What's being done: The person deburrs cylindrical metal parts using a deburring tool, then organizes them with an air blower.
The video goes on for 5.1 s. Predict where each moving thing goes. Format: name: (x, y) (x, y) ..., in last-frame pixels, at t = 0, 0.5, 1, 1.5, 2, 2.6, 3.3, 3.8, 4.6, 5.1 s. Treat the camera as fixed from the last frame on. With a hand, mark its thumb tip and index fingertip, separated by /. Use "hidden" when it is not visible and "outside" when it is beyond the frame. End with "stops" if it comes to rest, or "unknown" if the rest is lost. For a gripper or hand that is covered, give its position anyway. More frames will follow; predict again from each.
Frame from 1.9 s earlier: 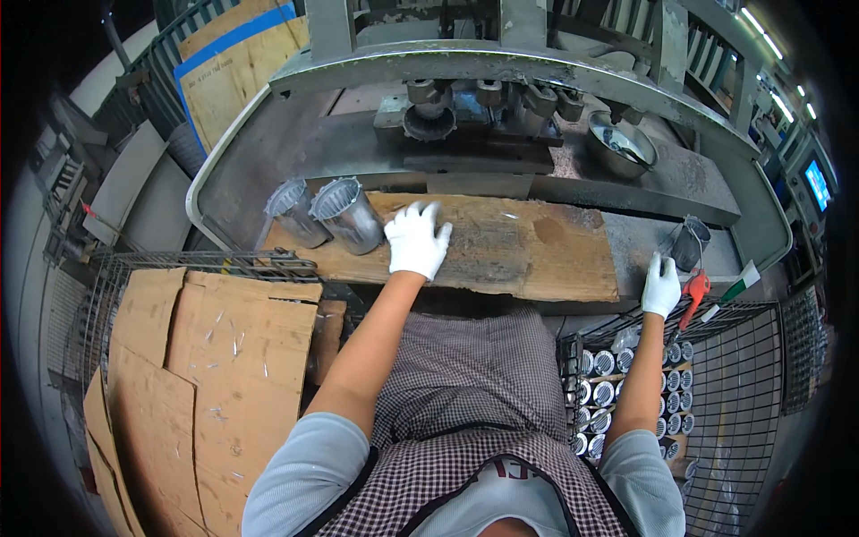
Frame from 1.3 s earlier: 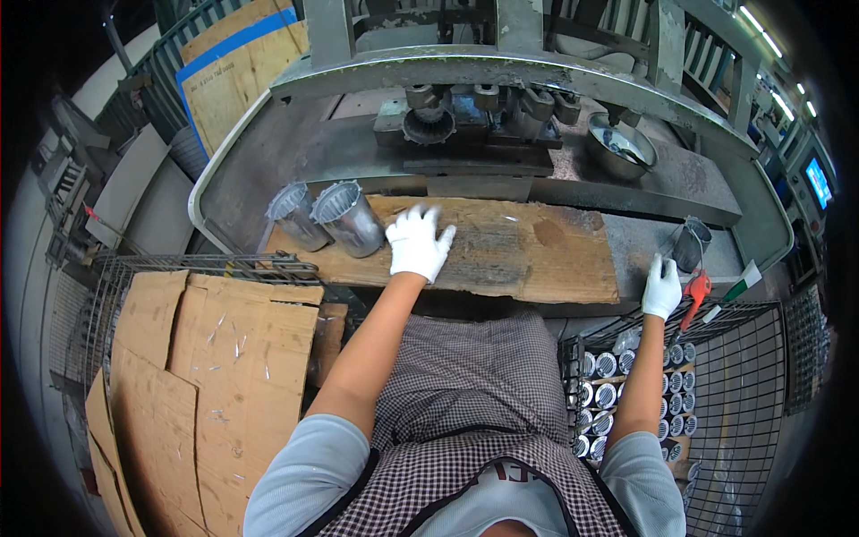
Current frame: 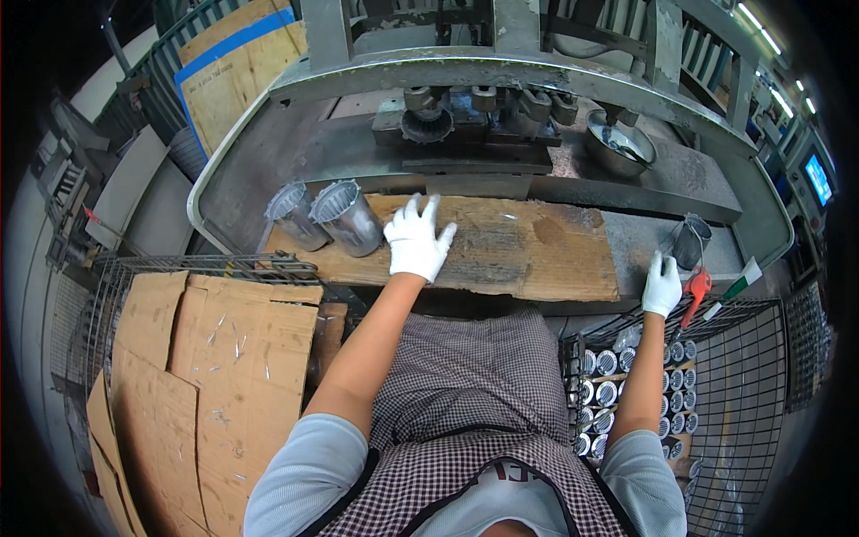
left hand: (450, 224)/(432, 201) (451, 224)/(432, 195) (450, 232)/(436, 214) (450, 225)/(432, 191) (450, 228)/(437, 221) (446, 228)/(429, 198) (445, 232)/(430, 204) (445, 233)/(428, 203) (454, 237)/(441, 218) (458, 235)/(446, 225)

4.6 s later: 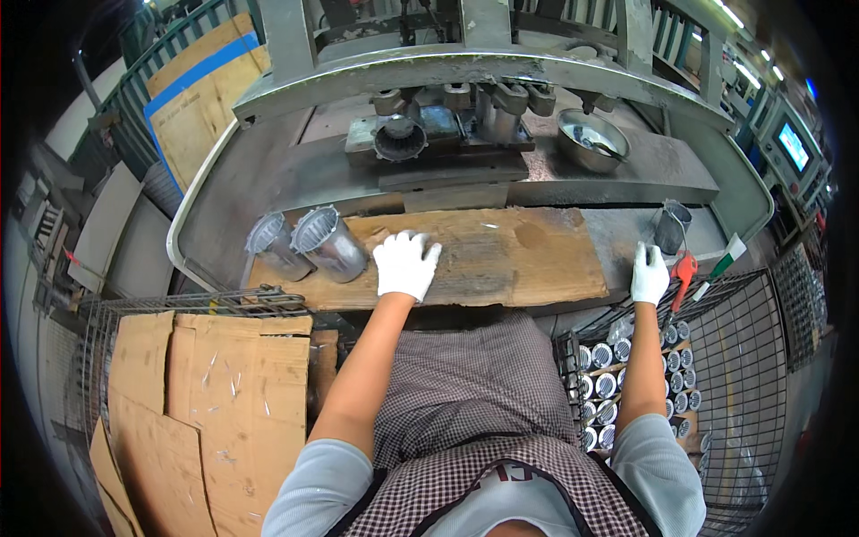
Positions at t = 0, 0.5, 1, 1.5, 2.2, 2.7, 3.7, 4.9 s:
ribbed metal cylinder: (499, 118) (499, 118) (501, 110) (475, 233) (479, 240) (479, 240) (479, 240) (489, 258)
ribbed metal cylinder: (400, 134) (400, 134) (400, 134) (363, 128) (457, 100) (456, 106) (456, 118) (456, 118)
ribbed metal cylinder: (329, 244) (329, 244) (329, 244) (329, 244) (329, 244) (336, 246) (354, 131) (355, 136)
red air blow gun: (685, 274) (685, 274) (685, 274) (685, 274) (685, 274) (685, 274) (685, 274) (526, 297)
left hand: (437, 250)/(422, 232) (441, 248)/(428, 239) (443, 250)/(431, 238) (405, 141)/(380, 144) (462, 115)/(447, 99) (356, 222)/(334, 235) (393, 145)/(366, 146) (498, 269)/(499, 225)
right hand: (641, 244)/(645, 254) (632, 228)/(638, 226) (497, 104)/(505, 99) (469, 245)/(472, 235) (455, 155)/(473, 153) (460, 145)/(475, 146) (654, 299)/(659, 290) (510, 313)/(523, 286)

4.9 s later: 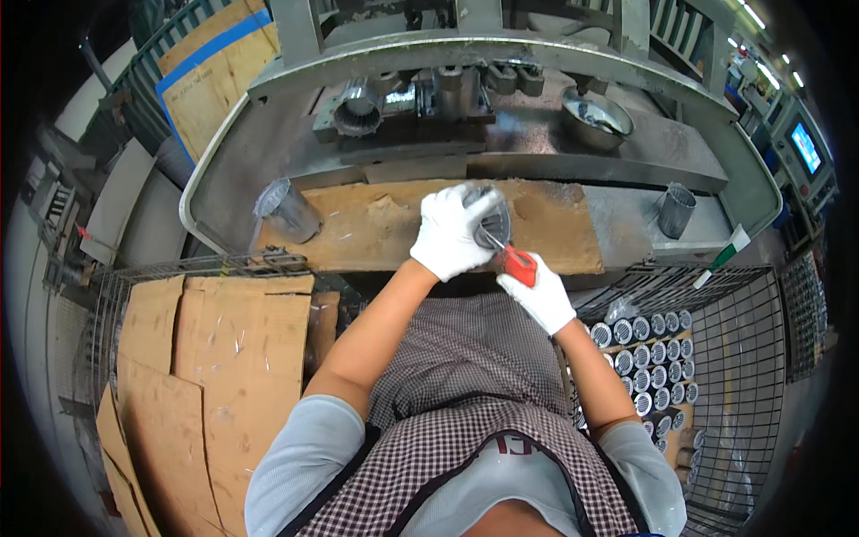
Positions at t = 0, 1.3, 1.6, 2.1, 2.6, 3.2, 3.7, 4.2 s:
ribbed metal cylinder: (483, 226) (420, 213) (420, 213) (429, 224) (426, 225) (427, 224) (429, 224) (420, 212)
red air blow gun: (518, 266) (695, 224) (681, 257) stops
small dark-handled brush: (599, 122) (599, 122) (599, 122) (599, 122) (608, 126) (589, 127) (451, 57) (578, 94)
left hand: (492, 237)/(493, 194) (391, 205)/(361, 181) (409, 175)/(388, 147) (456, 196)/(441, 194) (458, 195)/(442, 192) (465, 194)/(449, 176) (471, 194)/(451, 171) (435, 179)/(410, 147)
right hand: (502, 281)/(518, 256) (678, 224)/(693, 224) (669, 253)/(691, 252) (634, 233)/(636, 248) (619, 144)/(637, 144) (599, 150)/(604, 143) (449, 56)/(463, 57) (579, 63)/(586, 61)

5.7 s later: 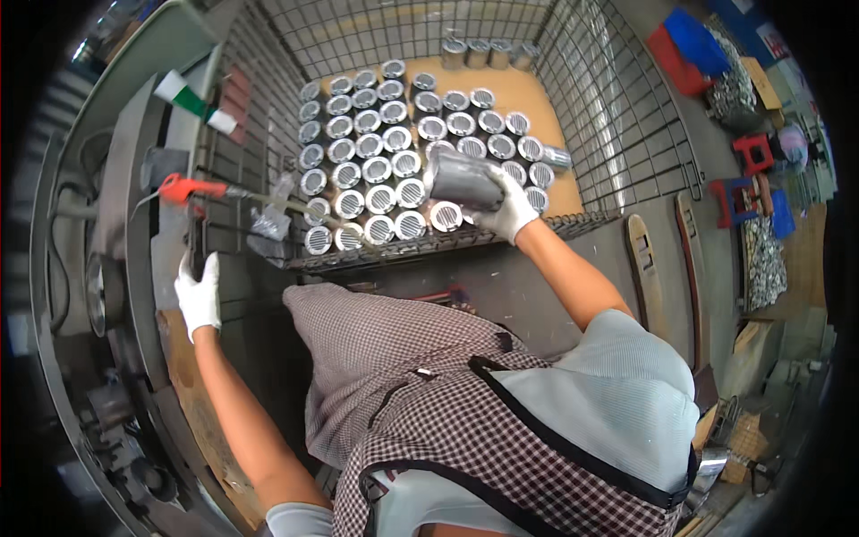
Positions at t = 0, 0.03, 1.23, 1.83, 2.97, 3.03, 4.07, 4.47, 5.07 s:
ribbed metal cylinder: (463, 180) (479, 178) (466, 147) hidden hidden hidden hidden hidden hidden
ribbed metal cylinder: hidden hidden hidden hidden outside outside (697, 499) (684, 517) (690, 494)
ribbed metal cylinder: hidden hidden hidden hidden (692, 506) (692, 506) (692, 506) (684, 491) (674, 473)
left hand: (209, 254)/(186, 252) (212, 254)/(192, 252) (221, 243)/(188, 252) (222, 357)/(210, 353) outside outside (702, 481)/(723, 469) (681, 492)/(694, 489) (717, 472)/(729, 441)
right hand: (490, 168)/(477, 171) (501, 165)/(492, 166) (463, 158)/(471, 138) (187, 236)/(198, 230) (177, 217)/(180, 198) (177, 216)/(179, 195) unknown

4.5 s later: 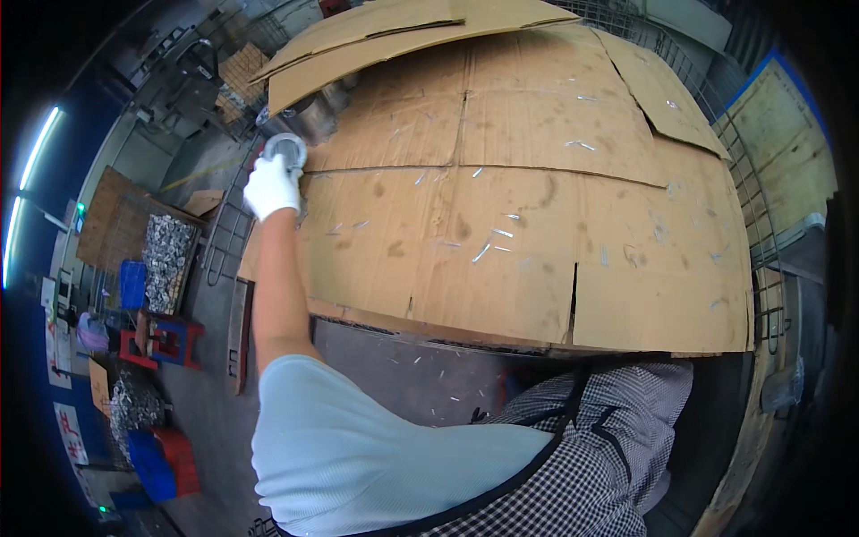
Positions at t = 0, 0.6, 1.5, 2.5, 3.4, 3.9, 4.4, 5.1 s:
ribbed metal cylinder: (283, 154) (280, 149) (320, 180) (823, 300) (795, 319) stops
ribbed metal cylinder: (285, 201) (302, 201) (322, 231) (794, 282) (800, 288) (789, 282) stops
left hand: (294, 170)/(273, 165) (239, 161)/(225, 185) (310, 202)/(290, 193) (812, 266)/(811, 256) (800, 321)/(808, 308) (792, 323)/(781, 313) (796, 324)/(782, 317) unknown

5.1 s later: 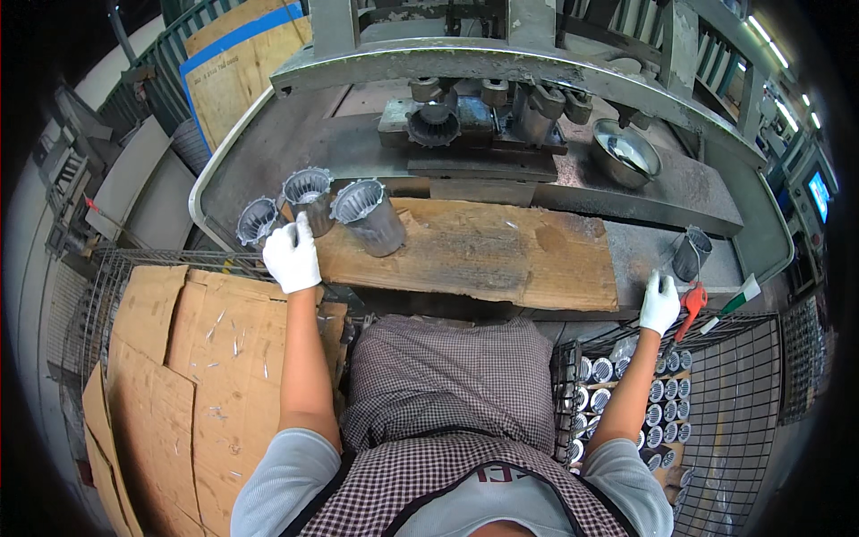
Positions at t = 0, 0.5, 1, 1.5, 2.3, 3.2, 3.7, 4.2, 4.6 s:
ribbed metal cylinder: (536, 118) (536, 118) (536, 118) (539, 149) (489, 241) (489, 241) (489, 241) (489, 241) (524, 236)
ribbed metal cylinder: (434, 119) (434, 119) (434, 119) (434, 119) (477, 105) (491, 111) stops
ribbed metal cylinder: (369, 217) (369, 217) (369, 217) (369, 217) (369, 217) (379, 204) (389, 111) (386, 121) (386, 121)
red air blow gun: (693, 303) (693, 303) (693, 303) (693, 303) (693, 303) (693, 303) (693, 303) (691, 303) (677, 288)
right hand: (655, 273)/(658, 282) (656, 272)/(658, 286) (592, 174)/(595, 167) (528, 117)/(544, 120) (511, 158)/(522, 160) (531, 162)/(543, 171) (638, 309)/(642, 315) (680, 305)/(711, 305) (653, 296)/(670, 276)

